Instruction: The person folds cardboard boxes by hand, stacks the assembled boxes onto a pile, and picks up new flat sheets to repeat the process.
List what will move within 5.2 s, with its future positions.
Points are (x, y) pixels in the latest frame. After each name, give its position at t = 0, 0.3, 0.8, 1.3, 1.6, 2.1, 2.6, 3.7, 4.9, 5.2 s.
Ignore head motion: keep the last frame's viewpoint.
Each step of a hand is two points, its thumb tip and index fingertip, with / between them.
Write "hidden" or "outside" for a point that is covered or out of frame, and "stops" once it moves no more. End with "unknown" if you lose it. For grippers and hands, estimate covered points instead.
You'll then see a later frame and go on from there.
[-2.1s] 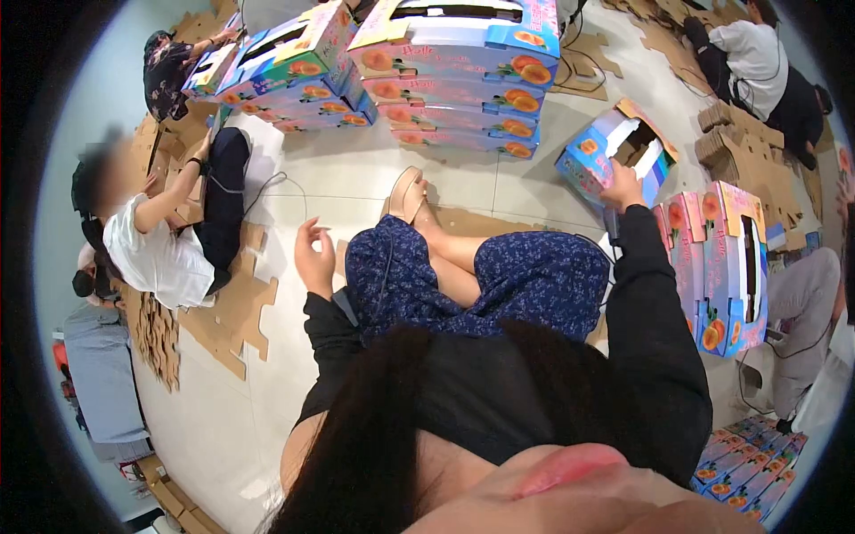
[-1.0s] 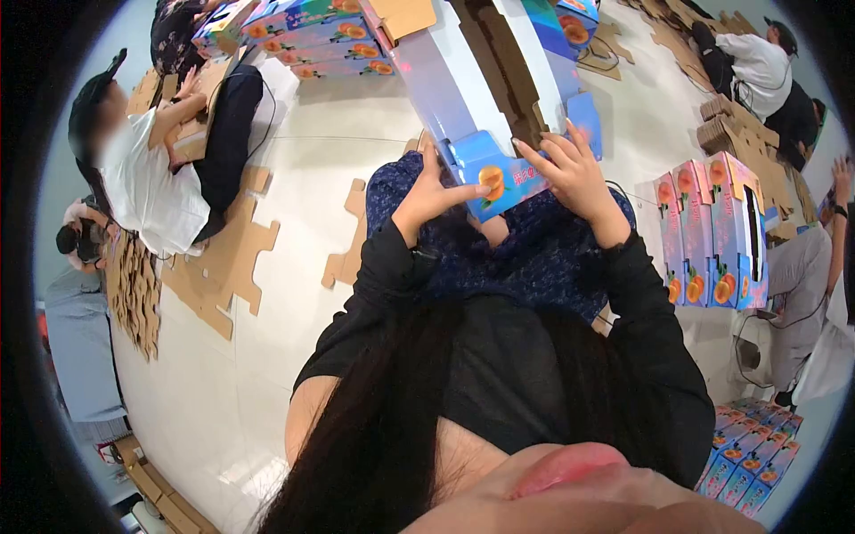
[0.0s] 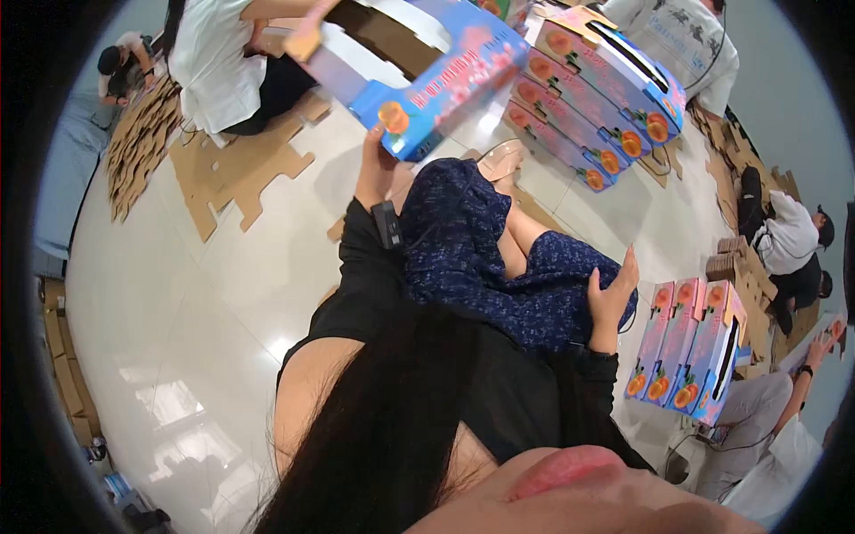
colorful peach-print cardboard box: (407, 69) (222, 64) (155, 78) (419, 134) (537, 142) (549, 164) (489, 157) (393, 101) (385, 84) (391, 85)
left hand: (375, 123)/(393, 108) (269, 112)/(252, 99) (143, 133)/(149, 104) (278, 221)/(304, 208) (444, 201)/(468, 187) (479, 242)/(484, 206) (400, 193)/(415, 198) (384, 149)/(375, 123) (405, 114)/(385, 91) (405, 125)/(381, 96)
right hand: (600, 271)/(631, 248) (596, 256)/(621, 236) (568, 236)/(588, 208) (547, 226)/(556, 209) (614, 238)/(587, 218) (651, 272)/(619, 243) (564, 238)/(546, 215) (487, 246)/(477, 243) (502, 277)/(494, 281) (510, 273)/(502, 276)

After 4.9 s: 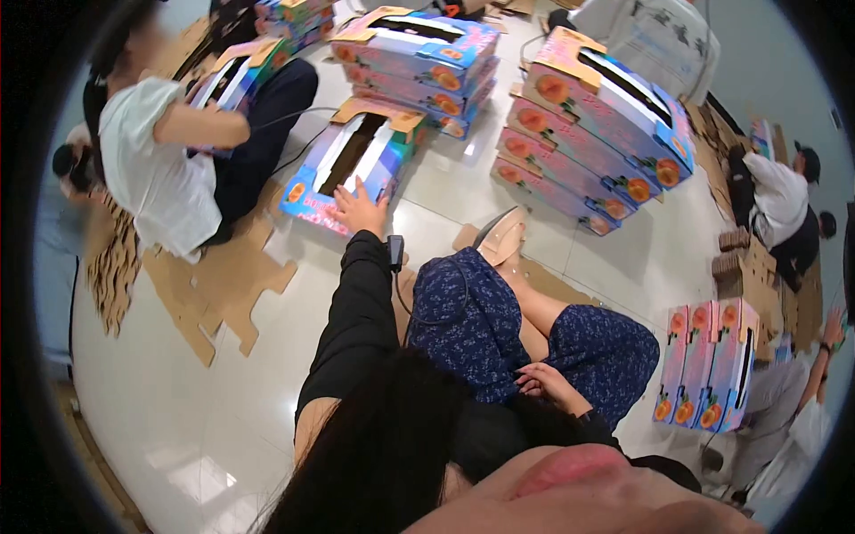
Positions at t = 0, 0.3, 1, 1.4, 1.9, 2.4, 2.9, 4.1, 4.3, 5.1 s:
colorful peach-print cardboard box: (353, 163) (364, 165) (385, 197) stops
colorful peach-print cardboard box: (611, 104) (611, 104) (611, 104) (611, 104) (609, 94) (611, 125) (608, 258) (345, 149) stops
left hand: (384, 200)/(356, 177) (388, 215)/(353, 187) (524, 318)/(527, 298) (532, 339)/(529, 319) (545, 341)/(531, 319) (553, 339)/(540, 312) (487, 272)/(519, 260) (350, 208)/(353, 205) (383, 222)/(339, 215) (392, 234)/(378, 214)
right hand: (527, 369)/(519, 372) (535, 366)/(527, 367) (533, 359)/(526, 358) (670, 193)/(675, 191) (646, 151)/(670, 129) (639, 191)/(660, 153) (632, 349)/(655, 327) (602, 348)/(606, 337) (597, 343)/(598, 337) (586, 342)/(586, 338)

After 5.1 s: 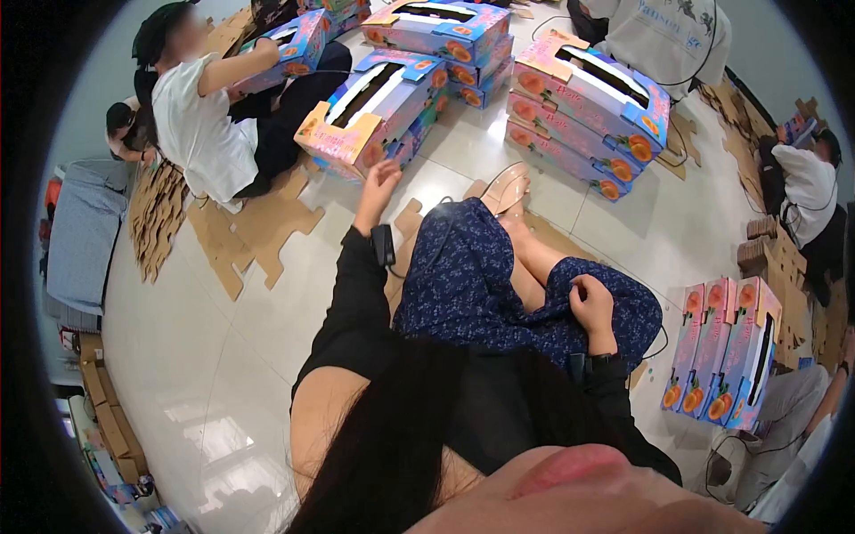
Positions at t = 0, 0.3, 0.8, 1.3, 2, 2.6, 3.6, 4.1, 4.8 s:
colorful peach-print cardboard box: (590, 91) (590, 91) (597, 81) (602, 108) (532, 220) (402, 134) (366, 89) stops
colorful peach-print cardboard box: (574, 138) (574, 138) (574, 138) (574, 138) (574, 138) (574, 138) (574, 138) (609, 113) (702, 229)
left hand: (400, 174)/(391, 160) (487, 249)/(478, 215) (483, 228)/(480, 218) (482, 229)/(478, 219) (410, 206)/(431, 200) (331, 189)/(346, 181) (537, 261)/(549, 230) (541, 255)/(546, 228) (539, 255)/(542, 237)
right hand: (577, 287)/(577, 283) (585, 266)/(589, 254) (611, 134)/(636, 107) (614, 164)/(636, 123) (574, 322)/(582, 281) (558, 242)/(565, 208) (578, 281)/(583, 268) (615, 163)/(622, 132) (677, 285)/(710, 259)

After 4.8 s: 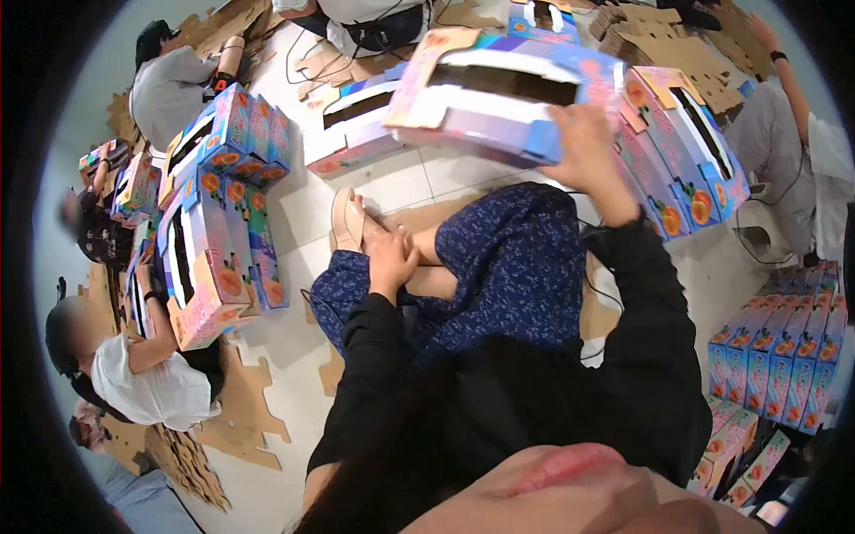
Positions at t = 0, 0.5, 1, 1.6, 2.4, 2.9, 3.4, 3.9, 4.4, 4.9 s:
colorful peach-print cardboard box: (505, 100) (718, 115) (650, 179) stops
colorful peach-print cardboard box: (358, 123) (358, 123) (358, 123) (353, 116) (575, 23) (710, 86) (699, 147) stops
colorful peach-print cardboard box: (541, 20) (541, 20) (541, 20) (541, 20) (541, 20) (541, 20) (541, 20) (538, 31) (539, 50) (523, 109)
left hand: (414, 249)/(404, 232) (414, 250)/(405, 238) (413, 249)/(405, 244) (413, 250)/(407, 235) (416, 251)/(409, 237) (416, 250)/(410, 236) (425, 246)/(425, 230) (357, 186)/(350, 185) (430, 244)/(432, 229) (433, 234)/(436, 223)
right hand: (543, 164)/(551, 110) (717, 156)/(740, 125) (626, 132)/(630, 89) (417, 133)/(403, 101) (665, 118)/(669, 58) (745, 128)/(765, 106) (540, 93)/(545, 69) (519, 47)/(530, 28) (523, 94)/(528, 65) (496, 149)/(510, 128)

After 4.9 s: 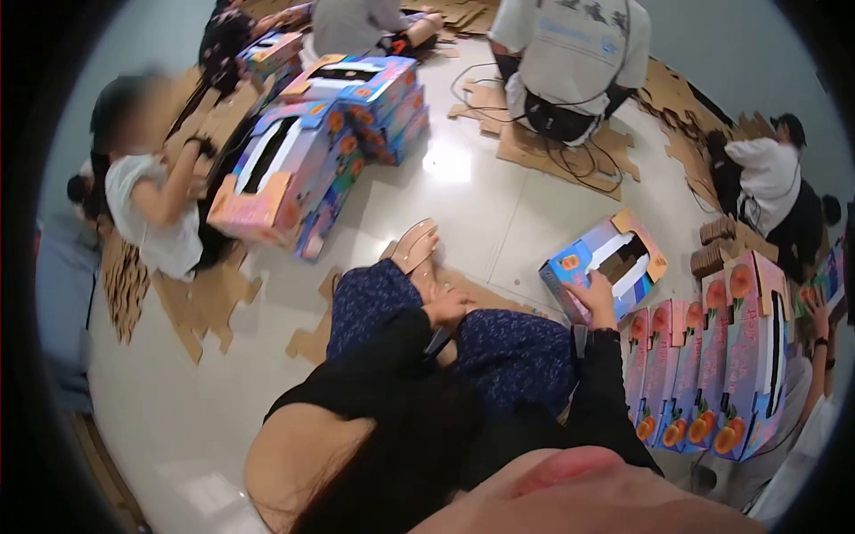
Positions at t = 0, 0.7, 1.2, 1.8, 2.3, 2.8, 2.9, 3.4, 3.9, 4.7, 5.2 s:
colorful peach-print cardboard box: (278, 171) (278, 171) (278, 171) (278, 171) (278, 171) (278, 171) (278, 171) (278, 171) (275, 172) (319, 190) (492, 176)
colorful peach-print cardboard box: (605, 270) (568, 249) (280, 125) (214, 181) (215, 182) (215, 174) (215, 174) (215, 174) (215, 174) (215, 174) hidden
left hand: (467, 311)/(475, 304) (356, 347)/(366, 331) (369, 343)/(371, 329) (368, 340)/(366, 327) (367, 337)/(365, 325) (368, 339)/(370, 329) (371, 337)/(373, 327) (318, 254)/(308, 228) (289, 227)/(261, 183) (342, 247)/(333, 208) (513, 246)/(517, 214)
right hand: (563, 287)/(584, 277) (548, 290)/(564, 271) (308, 211)/(292, 162) (229, 217)/(217, 186) (214, 216)/(208, 187) (464, 308)/(465, 294) (525, 328)/(533, 318) (549, 336)/(559, 334) (550, 339)/(559, 337) stops

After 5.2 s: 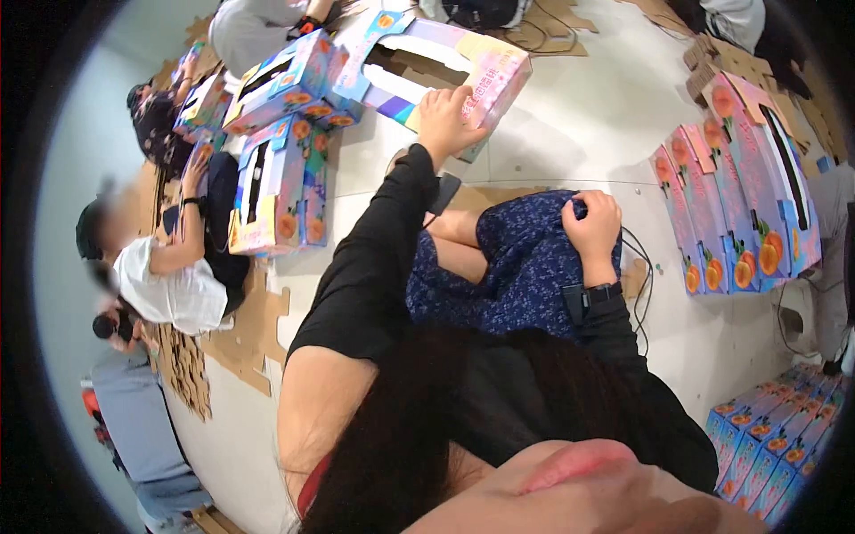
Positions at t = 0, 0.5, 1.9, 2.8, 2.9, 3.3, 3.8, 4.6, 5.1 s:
colorful peach-print cardboard box: (270, 187) (270, 187) (270, 187) (259, 199) (258, 202) (256, 206) (252, 205) (261, 204) (267, 199)
colorful peach-print cardboard box: (434, 77) (457, 113) (505, 142) (477, 146) stops
left hand: (482, 127)/(469, 94) (519, 158)/(501, 110) (516, 193)/(530, 164) (303, 237)/(264, 229) (306, 241)/(265, 232) (303, 240)/(266, 233) (281, 223)/(253, 221) (291, 218)/(266, 216) (300, 224)/(271, 213)

